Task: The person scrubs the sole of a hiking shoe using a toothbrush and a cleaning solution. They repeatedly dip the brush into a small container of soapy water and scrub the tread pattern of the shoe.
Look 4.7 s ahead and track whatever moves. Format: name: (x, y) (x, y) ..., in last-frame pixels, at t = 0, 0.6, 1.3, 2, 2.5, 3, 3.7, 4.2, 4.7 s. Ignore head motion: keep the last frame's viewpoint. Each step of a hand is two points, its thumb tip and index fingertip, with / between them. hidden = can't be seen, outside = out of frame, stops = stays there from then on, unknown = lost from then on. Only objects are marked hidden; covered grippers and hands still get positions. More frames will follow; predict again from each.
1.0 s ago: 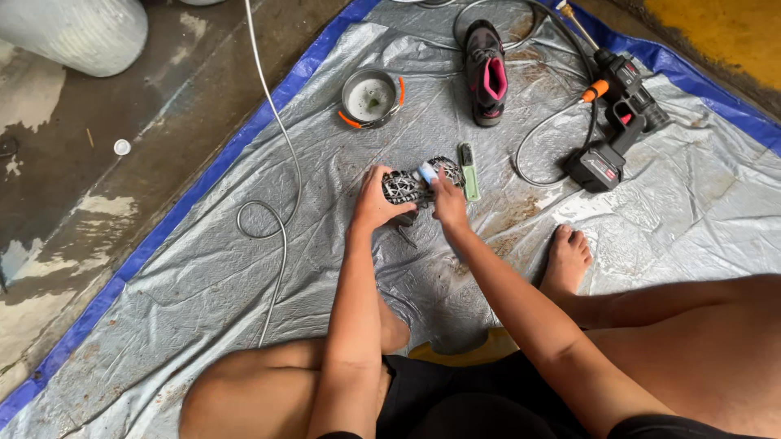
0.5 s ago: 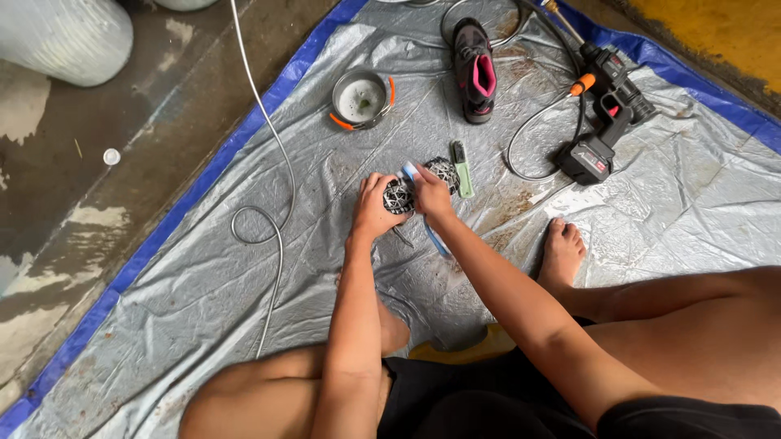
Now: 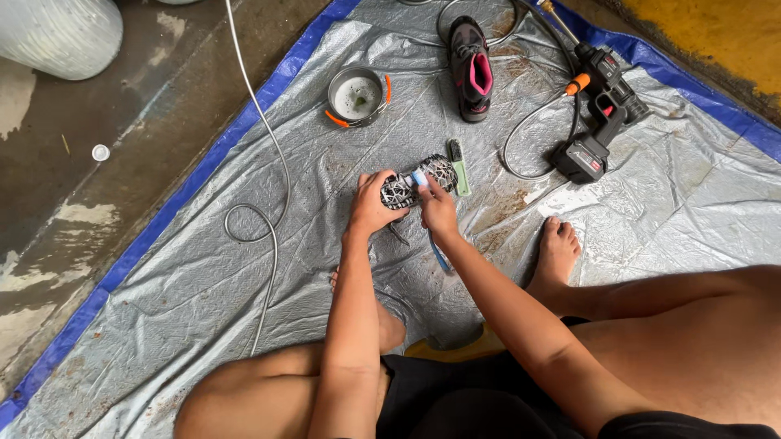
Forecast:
hiking shoe with soapy black sole: (417, 183) (417, 181) (413, 178) (415, 175) (418, 177) (417, 175) (413, 177) (411, 175) (401, 170)
blue and white toothbrush: (425, 195) (418, 182) (428, 194) (416, 203) (411, 193) (403, 177) (418, 188) (417, 189) (410, 177)
left hand: (406, 215)/(396, 176) (407, 212)/(395, 174) (401, 208)/(386, 173) (405, 201)/(387, 169) (411, 203)/(393, 169) (411, 205)/(391, 170) (405, 204)/(382, 173) (403, 202)/(383, 169) (399, 192)/(379, 156)
right hand: (424, 186)/(427, 177) (413, 171)/(416, 163) (426, 194)/(424, 186) (413, 208)/(418, 183) (412, 199)/(414, 177) (402, 178)/(403, 162) (418, 190)/(414, 183) (410, 194)/(409, 184) (402, 180)/(401, 169)

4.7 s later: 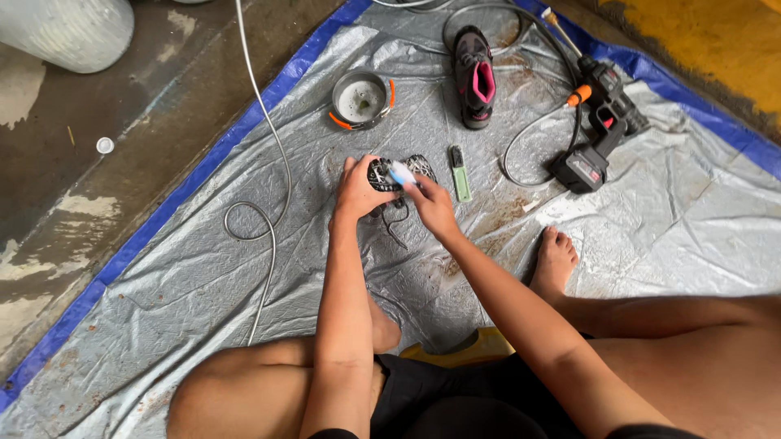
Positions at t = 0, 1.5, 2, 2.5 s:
blue and white toothbrush: (410, 183) (435, 161) (424, 160) (430, 163)
left hand: (398, 197)/(380, 161) (414, 200)/(406, 157) (421, 194)/(406, 158) (418, 203)/(407, 161)
right hand: (402, 185)/(401, 175) (424, 163)/(426, 152) (414, 160)/(416, 147) (422, 163)/(424, 153)

